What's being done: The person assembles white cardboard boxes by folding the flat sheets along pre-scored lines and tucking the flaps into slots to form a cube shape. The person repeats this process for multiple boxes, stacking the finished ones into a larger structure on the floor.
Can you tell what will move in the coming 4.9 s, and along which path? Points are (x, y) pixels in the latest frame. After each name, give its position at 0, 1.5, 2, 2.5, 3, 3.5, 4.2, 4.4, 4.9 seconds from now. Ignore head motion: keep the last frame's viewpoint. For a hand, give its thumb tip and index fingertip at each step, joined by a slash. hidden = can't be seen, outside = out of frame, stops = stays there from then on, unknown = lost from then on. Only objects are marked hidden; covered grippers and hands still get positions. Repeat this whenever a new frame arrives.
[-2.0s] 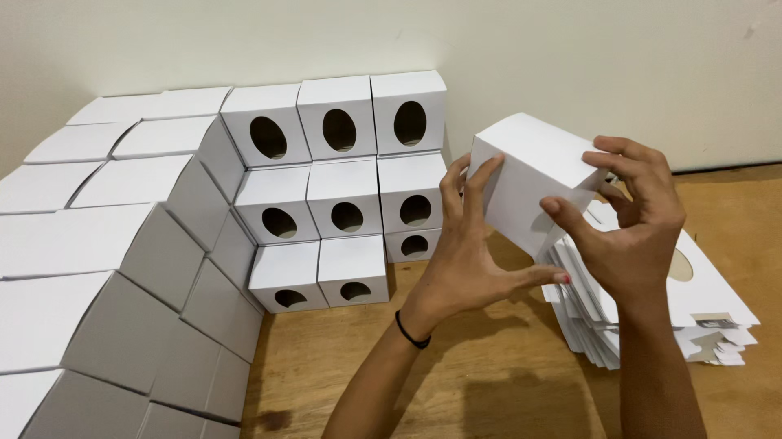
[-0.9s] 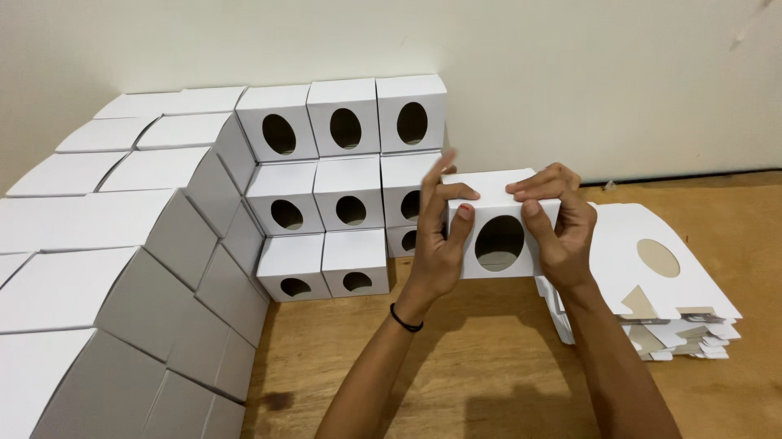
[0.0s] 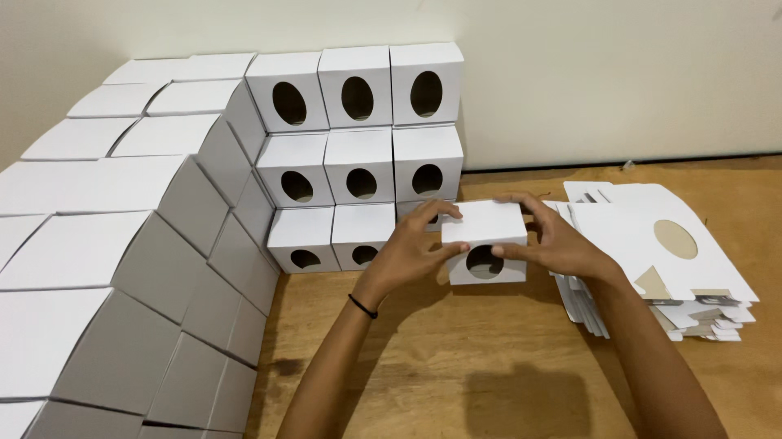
white cardboard box with oval window: (484, 241) (427, 236) (442, 239) stops
white foldable cardboard box with oval window: (657, 244) (657, 244) (657, 244) (694, 252) (692, 230) (733, 165) (521, 79) (501, 88) (543, 120)
left hand: (470, 257)/(460, 227) (401, 257)/(405, 234) (459, 218)/(456, 209) (669, 263)/(666, 246) (683, 280)/(665, 250) (666, 186)/(595, 143) (450, 146)/(473, 137) (473, 188)/(500, 169) (508, 254)/(462, 99)
right hand: (495, 264)/(497, 210) (444, 272)/(453, 214) (476, 274)/(492, 204) (680, 268)/(692, 257) (718, 274)/(750, 272) outside/(775, 226) (485, 168)/(540, 91) (455, 201)/(516, 102) (498, 249)/(535, 148)

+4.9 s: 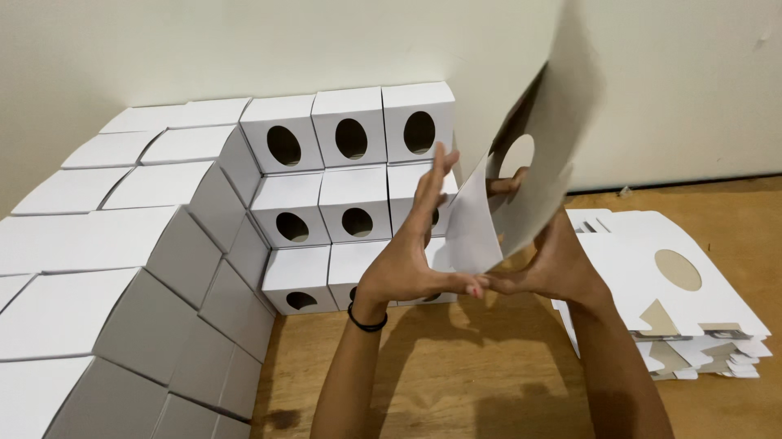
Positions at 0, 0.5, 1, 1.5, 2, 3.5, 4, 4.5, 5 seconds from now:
white foldable cardboard box with oval window: (513, 183) (505, 189) (479, 210) (457, 223) (509, 184) (509, 163) (490, 172) (494, 179) (525, 203)
left hand: (491, 308)/(440, 150) (404, 185)/(398, 227) (495, 236)/(403, 162) (432, 188)/(464, 188) (500, 281)/(460, 164) (448, 237)/(425, 182) (445, 246)/(399, 164) (506, 248)/(436, 193) (528, 279)/(474, 204)
right hand: (486, 294)/(517, 192) (551, 186)/(541, 200) (524, 205)/(506, 233) (503, 308)/(487, 213) (546, 207)/(573, 169) (546, 240)/(551, 206) (562, 187)/(522, 215) (523, 215)/(520, 228) (575, 202)/(592, 172)

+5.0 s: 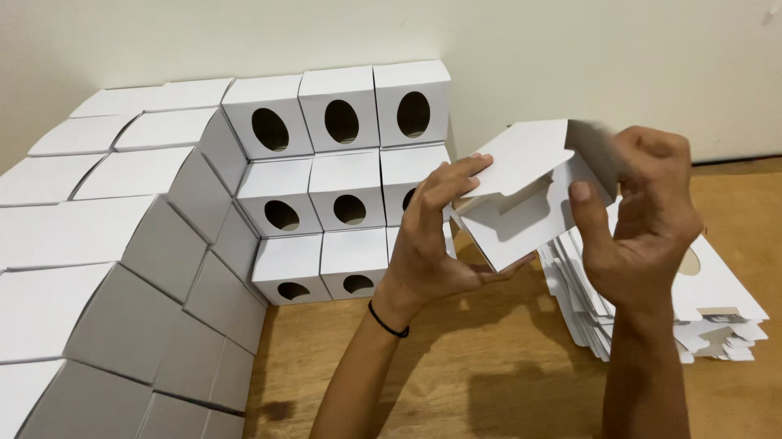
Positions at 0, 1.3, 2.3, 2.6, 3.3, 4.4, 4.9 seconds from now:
white foldable cardboard box with oval window: (532, 189) (539, 214) (525, 186) (534, 204) (543, 215) (530, 210) (538, 205)
left hand: (533, 270)/(478, 191) (552, 282)/(556, 247) (516, 265)/(491, 196) (518, 286)/(480, 212) (499, 216)/(498, 186) (475, 200)/(471, 162) (482, 207)/(480, 172)
right hand: (584, 187)/(604, 154) (565, 206)/(564, 164) (598, 198)/(612, 231) (601, 191)/(608, 134) (580, 185)/(580, 203) (548, 200)/(553, 211) (583, 183)/(590, 209)

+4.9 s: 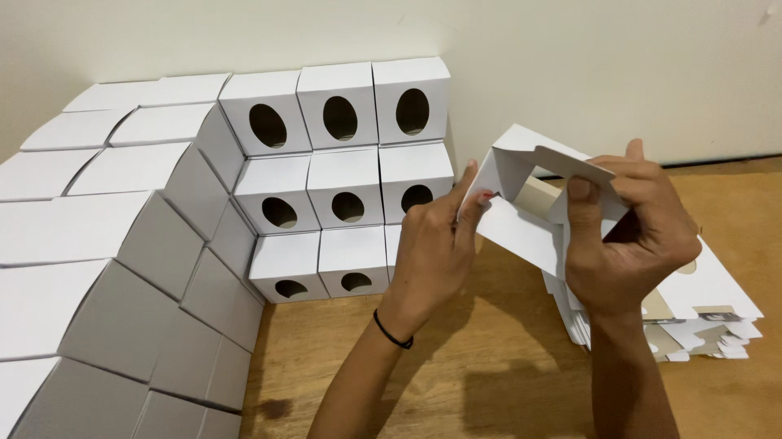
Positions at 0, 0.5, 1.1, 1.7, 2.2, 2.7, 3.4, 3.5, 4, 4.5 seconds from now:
white foldable cardboard box with oval window: (538, 201) (538, 188) (505, 200) (513, 210) (518, 207) (508, 198) (470, 172) (470, 171) (484, 168) (502, 170)
left hand: (481, 204)/(479, 169) (498, 213)/(465, 174) (490, 212)/(458, 156) (497, 217)/(481, 166) (486, 211)/(470, 168) (502, 214)/(453, 170) (480, 205)/(413, 161) (482, 206)/(416, 160) (498, 216)/(431, 165) (524, 224)/(464, 168)
right hand: (582, 179)/(589, 205) (598, 188)/(605, 215) (536, 224)/(557, 197) (523, 243)/(536, 210) (538, 232)/(558, 166) (568, 197)/(581, 127) (517, 203)/(526, 157) (521, 205)/(529, 159) (534, 193)/(544, 158) (556, 185)/(570, 152)

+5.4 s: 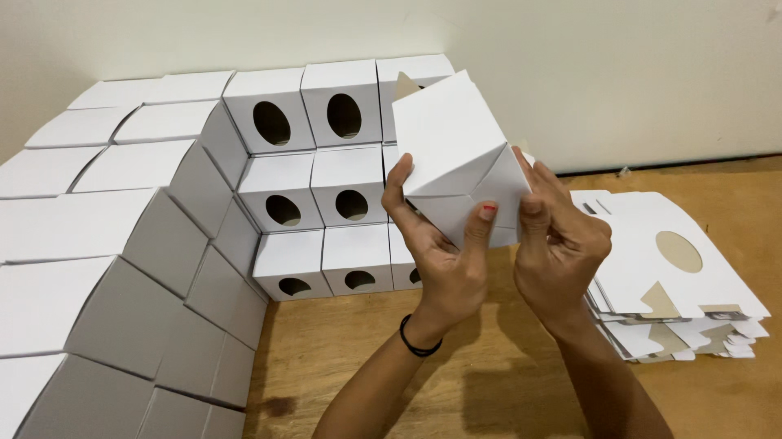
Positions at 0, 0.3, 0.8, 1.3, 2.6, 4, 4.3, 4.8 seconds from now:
white foldable cardboard box with oval window: (459, 159) (444, 160) (538, 153) (553, 221) (511, 214) (512, 265) (487, 252) (531, 253)
left hand: (488, 211)/(410, 166) (465, 202)/(387, 164) (533, 262)/(486, 186) (489, 238)/(416, 131) (522, 285)/(458, 141) (475, 317)/(516, 206) (427, 276)/(463, 188) (449, 218)/(465, 202)
right hand: (530, 204)/(523, 168) (515, 206)/(507, 161) (608, 193)/(607, 125) (574, 280)/(558, 176) (522, 248)/(522, 248) (543, 229)/(539, 217) (562, 223)/(535, 189) (580, 272)/(581, 188)

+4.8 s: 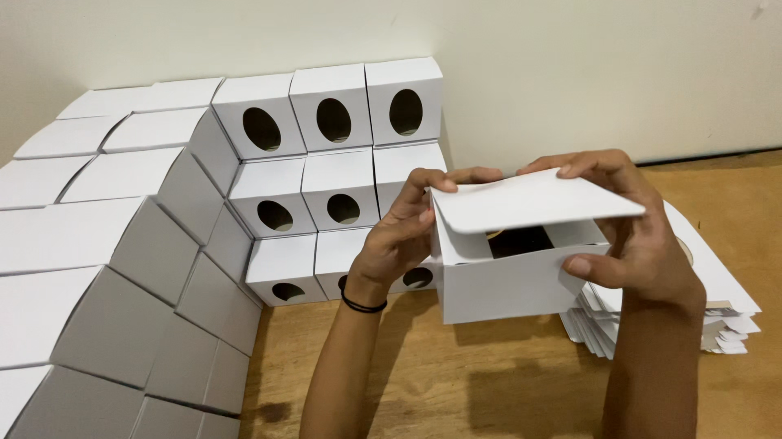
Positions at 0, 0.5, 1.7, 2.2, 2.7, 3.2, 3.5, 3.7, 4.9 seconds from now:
white foldable cardboard box with oval window: (519, 250) (504, 240) (557, 267) (546, 274) (550, 276) (530, 255) (518, 243) stops
left hand: (437, 217)/(453, 200) (464, 224)/(481, 185) (508, 264)/(525, 221) (508, 260)/(520, 239) (532, 320)/(527, 236) (507, 243)/(510, 212) (494, 230)/(485, 210) (484, 227)/(477, 208) (457, 201)/(484, 208)
right hand: (568, 268)/(568, 184) (537, 298)/(553, 226) (550, 243)/(549, 218) (547, 257)/(536, 247) (555, 279)/(548, 236) (572, 236)/(555, 204) (584, 212)/(566, 200) (558, 219)/(532, 191) (542, 196)/(543, 208)

